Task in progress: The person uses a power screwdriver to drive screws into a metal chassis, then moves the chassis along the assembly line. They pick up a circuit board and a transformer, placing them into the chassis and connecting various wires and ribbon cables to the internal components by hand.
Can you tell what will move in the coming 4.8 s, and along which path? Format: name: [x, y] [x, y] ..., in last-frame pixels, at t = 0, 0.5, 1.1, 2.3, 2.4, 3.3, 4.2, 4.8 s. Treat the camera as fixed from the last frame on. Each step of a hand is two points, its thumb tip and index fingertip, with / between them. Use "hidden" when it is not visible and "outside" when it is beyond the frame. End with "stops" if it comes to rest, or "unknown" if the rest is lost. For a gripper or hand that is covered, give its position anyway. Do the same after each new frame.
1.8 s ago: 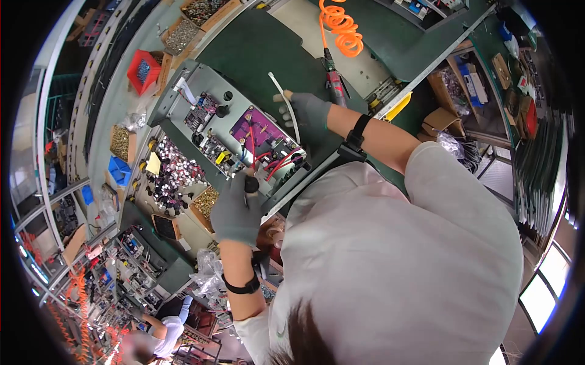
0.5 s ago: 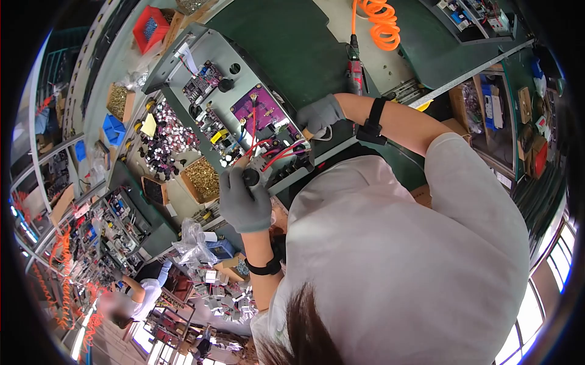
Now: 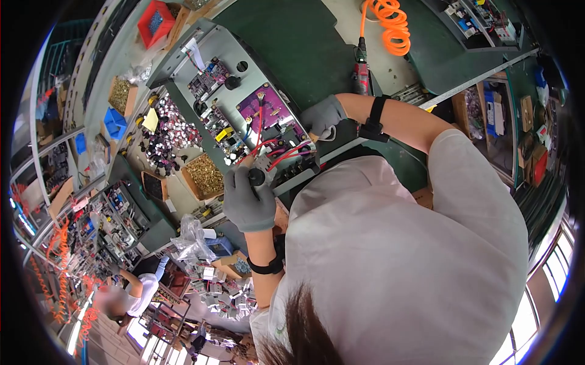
white-sleeved cable: [329, 138] [330, 140] [331, 135] hidden hidden hidden [304, 135] [264, 134]
black knob with thin wires: [257, 177] [255, 177] [255, 178] [256, 177] [256, 177] [256, 177] [283, 175] [283, 161]
left hand: [257, 182]/[246, 165] [259, 179]/[248, 163] [256, 182]/[247, 162] [255, 184]/[246, 163] [255, 184]/[247, 164] [255, 185]/[248, 166] [279, 174]/[284, 165] [289, 161]/[279, 154]
right hand: [313, 143]/[321, 139] [311, 145]/[318, 147] [312, 142]/[316, 145] [318, 146]/[309, 144] [318, 144]/[310, 145] [314, 143]/[301, 142] [302, 121]/[300, 126] [276, 132]/[272, 131]

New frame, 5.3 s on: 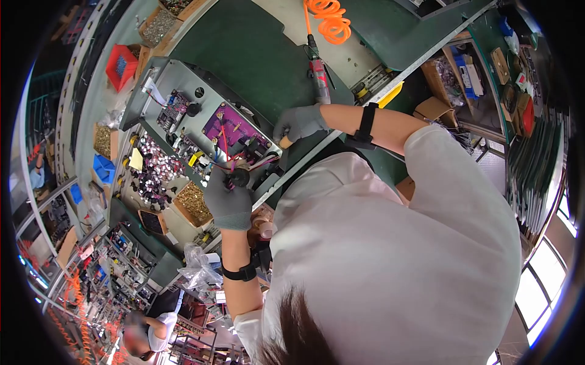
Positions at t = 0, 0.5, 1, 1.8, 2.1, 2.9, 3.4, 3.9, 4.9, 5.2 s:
white-sleeved cable: [244, 147] [260, 144] [273, 142] [221, 153] [229, 154] [222, 149] [224, 148] [224, 148] [233, 138] [228, 148]
black knob with thin wires: [239, 177] [223, 183] [199, 187] [171, 193] [165, 173] [199, 196] [211, 195] [212, 189] [214, 195] [216, 195]
left hand: [235, 167]/[234, 164] [231, 170]/[229, 162] [209, 173]/[206, 167] [177, 186]/[169, 171] [169, 166]/[166, 156] [202, 193]/[200, 185] [216, 195]/[215, 186] [216, 189]/[216, 182] [216, 195]/[217, 187] [219, 196]/[218, 188]
right hand: [283, 144]/[276, 143] [281, 148]/[276, 150] [280, 137]/[274, 141] [193, 126]/[198, 133] [188, 145]/[199, 142] [190, 143]/[199, 141] [194, 146]/[205, 141] [192, 146]/[202, 144] [201, 139]/[210, 137] [195, 144]/[207, 142]

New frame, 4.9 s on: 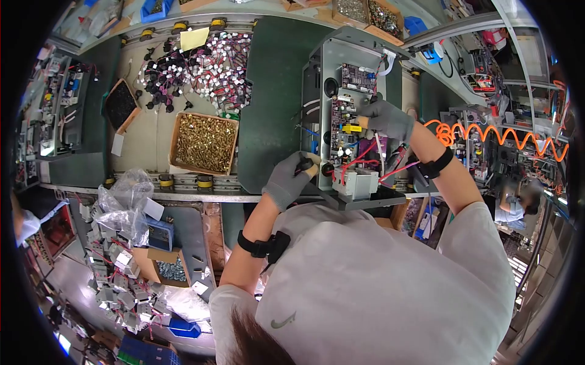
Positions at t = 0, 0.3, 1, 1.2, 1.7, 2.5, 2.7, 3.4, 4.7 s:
black knob with thin wires: [305, 164] [306, 166] [308, 170] [303, 169] [302, 161] [305, 157] [295, 139] [386, 102] [343, 54]
left hand: [315, 168]/[315, 161] [317, 172]/[315, 164] [316, 178]/[316, 167] [314, 176]/[314, 168] [312, 167]/[311, 163] [312, 165]/[311, 157] [299, 146]/[299, 135] [347, 148]/[347, 135] [356, 63]/[350, 55]
right hand: [357, 122]/[355, 126] [356, 120]/[359, 129] [362, 123]/[362, 129] [363, 124]/[363, 127] [358, 124]/[361, 122] [361, 123]/[362, 118] [358, 120]/[373, 118] [389, 113]/[387, 99] [410, 178]/[425, 157]

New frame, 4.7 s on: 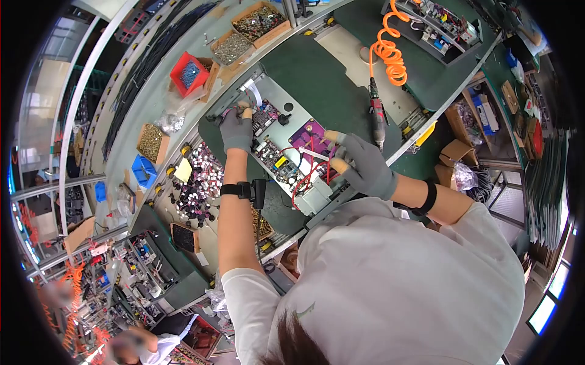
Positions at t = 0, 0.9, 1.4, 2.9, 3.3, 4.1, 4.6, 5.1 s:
black knob with thin wires: [240, 110] [233, 110] [232, 89] [219, 125] [227, 118] stops
thin wire with white connector: [286, 203] [286, 203] [286, 203] [286, 203] [286, 203] [286, 203] [291, 179] [296, 182]
left hand: [249, 110]/[242, 108] [246, 110]/[242, 106] [255, 107]/[246, 103] [235, 120]/[236, 125] [241, 174]/[241, 172] [256, 208]/[255, 205] [291, 187]/[290, 177] [308, 197]/[308, 190]
right hand: [337, 164]/[330, 135] [332, 170]/[325, 144] [333, 171]/[325, 148] [332, 168]/[324, 153] [285, 120]/[287, 105] [312, 142]/[303, 123] [309, 225]/[307, 220] [300, 212]/[309, 214]

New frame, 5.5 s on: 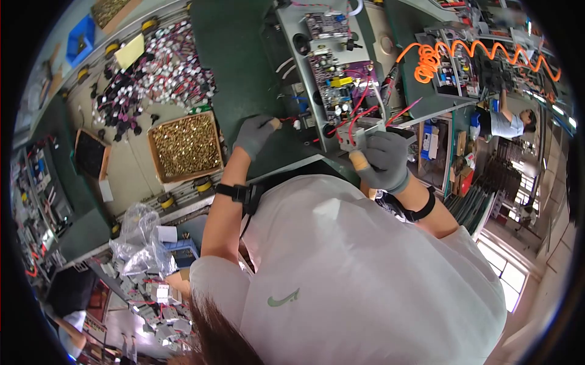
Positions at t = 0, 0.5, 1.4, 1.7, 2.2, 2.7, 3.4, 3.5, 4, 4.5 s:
metal chassis with circuit boards: [334, 75] [323, 88] [308, 87] [305, 86] [304, 82] [309, 86] [334, 81] [335, 81] [330, 78] [301, 87]
thin wire with white connector: [286, 120] hidden hidden hidden hidden [259, 126] [292, 127] [294, 124] [299, 115] [307, 117]
left hand: [277, 126]/[277, 123] [308, 136]/[303, 123] [285, 120]/[286, 120] [278, 134]/[281, 123] [242, 149]/[240, 138] [294, 117]/[283, 115] [299, 124]/[291, 115] [298, 123]/[292, 115] [301, 123]/[297, 117] [304, 130]/[301, 120]
right hand: [353, 156]/[369, 160] [436, 125]/[427, 119] [399, 134]/[400, 122] [400, 139]/[400, 126] [395, 139]/[398, 128] [399, 138]/[399, 127] [404, 128]/[397, 124] [404, 127]/[398, 126] [403, 124]/[397, 123] [350, 73]/[356, 73]

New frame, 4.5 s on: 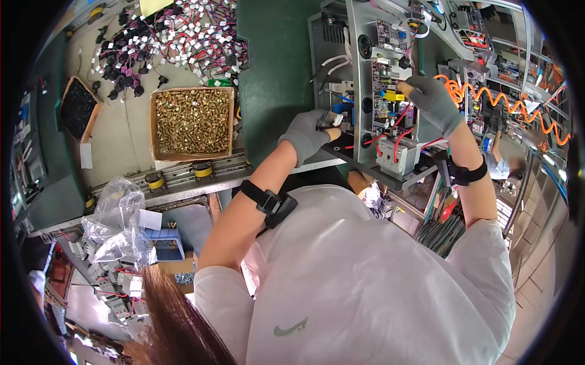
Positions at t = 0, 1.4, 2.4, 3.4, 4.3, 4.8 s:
thin wire with white connector: [336, 120] hidden [333, 112] [337, 98] [325, 129] [251, 121]
left hand: [340, 134]/[335, 122] [340, 136]/[331, 124] [341, 127]/[336, 119] [331, 102]/[331, 101] [323, 132]/[324, 102] [235, 109]/[237, 98]
right hand: [401, 91]/[403, 92] [345, 133]/[350, 117] [355, 115]/[356, 101] [397, 90]/[381, 81] [357, 150]/[347, 151] [303, 83]/[293, 75]

